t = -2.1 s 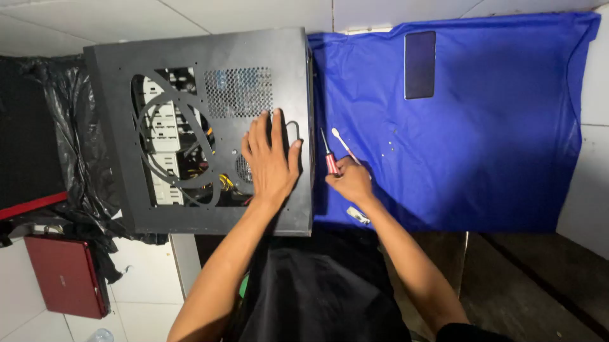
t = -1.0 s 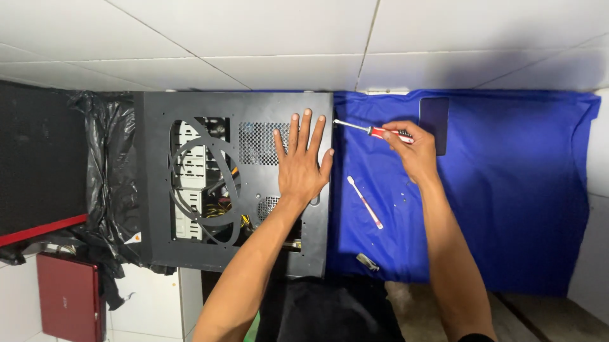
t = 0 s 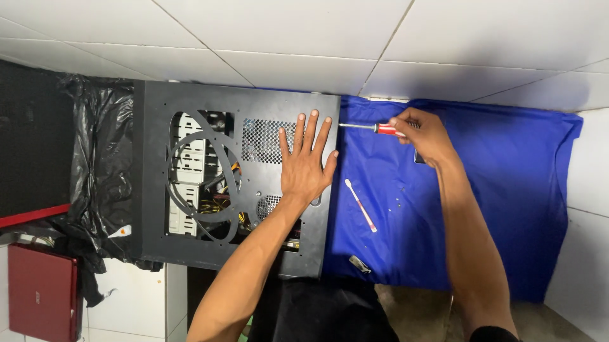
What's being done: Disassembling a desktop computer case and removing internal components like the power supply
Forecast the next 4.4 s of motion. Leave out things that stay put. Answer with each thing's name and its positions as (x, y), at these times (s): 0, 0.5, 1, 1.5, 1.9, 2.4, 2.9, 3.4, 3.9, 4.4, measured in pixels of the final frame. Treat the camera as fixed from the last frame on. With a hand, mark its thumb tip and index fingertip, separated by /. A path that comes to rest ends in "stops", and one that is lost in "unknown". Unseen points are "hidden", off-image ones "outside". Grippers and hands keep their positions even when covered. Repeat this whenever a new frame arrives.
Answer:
right hand: (392, 120)/(394, 123) (386, 126)/(386, 136) (388, 120)/(390, 130) (391, 121)/(392, 125) (399, 113)/(395, 120) (385, 133)/(395, 122) (396, 118)/(394, 125) (396, 122)/(400, 121) (390, 126)/(396, 116) (397, 121)/(396, 130)

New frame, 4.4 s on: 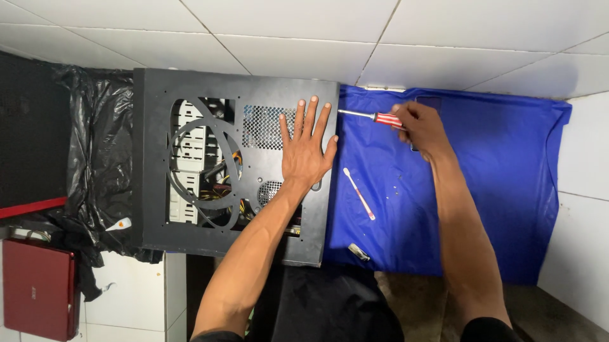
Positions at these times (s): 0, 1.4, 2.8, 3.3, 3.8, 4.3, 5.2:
red and white handled screwdriver: (378, 118) (370, 142) (365, 261) (370, 257) (360, 223) (357, 222) (354, 220)
left hand: (336, 137)/(329, 104) (336, 138)/(327, 105) (315, 250)/(305, 222) (315, 248)/(297, 238) (328, 246)/(298, 229) stops
right hand: (394, 106)/(394, 116) (369, 148)/(371, 140) (366, 274)/(371, 261) (371, 264)/(375, 254) (365, 228)/(363, 218) (362, 226)/(360, 217) (361, 219)/(359, 216)

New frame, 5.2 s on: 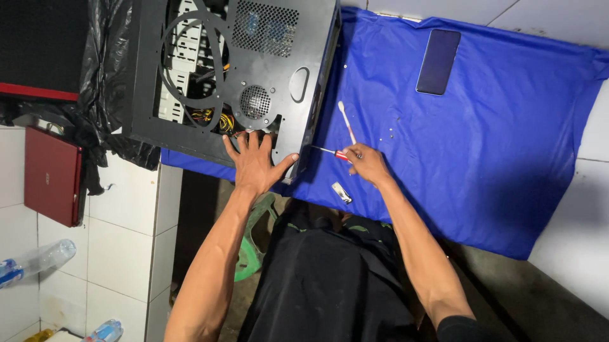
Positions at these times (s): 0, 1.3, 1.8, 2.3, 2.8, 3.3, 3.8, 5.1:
pink and white toothbrush: (348, 126) (344, 136) (344, 137) (339, 137) stops

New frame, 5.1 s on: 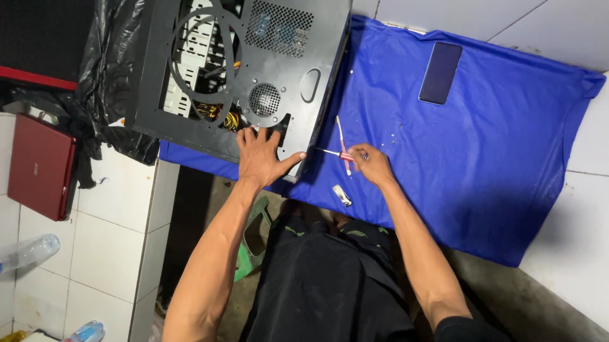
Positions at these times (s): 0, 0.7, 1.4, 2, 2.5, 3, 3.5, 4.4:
red and white handled screwdriver: (344, 155) (343, 155) (360, 152) stops
black vented case side panel: (243, 71) (243, 71) (243, 71) (239, 71) (227, 69) (141, 43) outside outside
left hand: (303, 156)/(278, 145) (303, 157)/(278, 145) (301, 157)/(276, 146) (292, 159)/(272, 137) (206, 161)/(202, 133) (140, 140)/(136, 109) (29, 99)/(25, 79) (28, 71)/(41, 78)
right hand: (350, 155)/(348, 151) (349, 159)/(352, 145) (324, 158)/(326, 151) (324, 135)/(322, 136) (313, 134)/(329, 137) (198, 116)/(210, 117) outside outside

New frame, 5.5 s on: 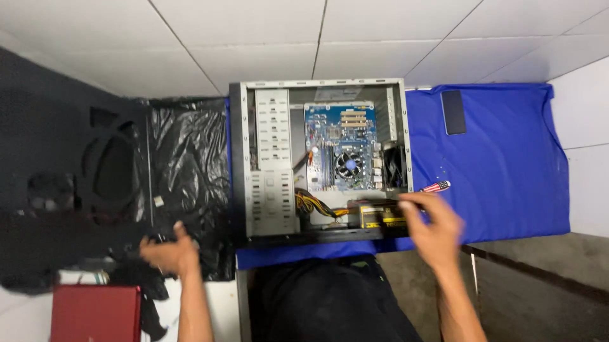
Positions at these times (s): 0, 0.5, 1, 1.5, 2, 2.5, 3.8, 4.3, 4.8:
black and yellow power supply with cables: (381, 215) (381, 215) (381, 215) (381, 215) (360, 209) (370, 199) stops
left hand: (175, 225)/(145, 241) (214, 219)/(170, 228) (253, 214)/(215, 217) (366, 204)/(354, 197) (374, 200)/(352, 204) (366, 191)/(350, 196) (312, 181)/(304, 173) (311, 177)/(303, 166) (323, 184)/(314, 174)

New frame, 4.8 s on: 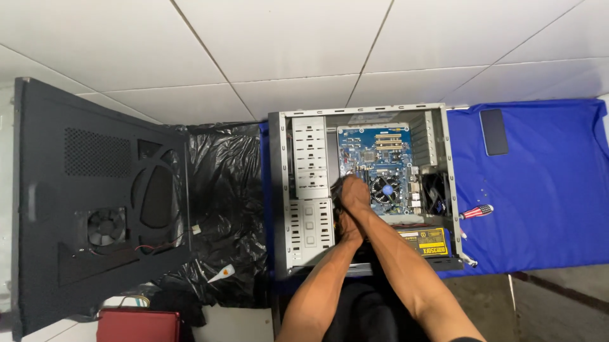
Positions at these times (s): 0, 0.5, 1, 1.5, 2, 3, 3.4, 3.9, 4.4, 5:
black and yellow power supply with cables: (422, 242) (422, 242) (424, 246) (416, 239) (419, 234) outside outside (537, 171) (518, 161) (512, 174)
left hand: (358, 212)/(348, 202) (375, 230)/(369, 232) (393, 241)/(406, 227) (399, 235)/(396, 222) (395, 229)/(395, 217) outside (588, 220)/outside (507, 174)/(522, 160) (493, 183)/(506, 166) (344, 250)/(347, 238)
right hand: (349, 182)/(349, 184) (405, 193)/(417, 194) (438, 220)/(444, 204) (426, 240)/(419, 220) (424, 253)/(415, 214) outside (595, 238)/outside (506, 183)/(545, 176) (477, 175)/(524, 158) (494, 202)/(528, 179)

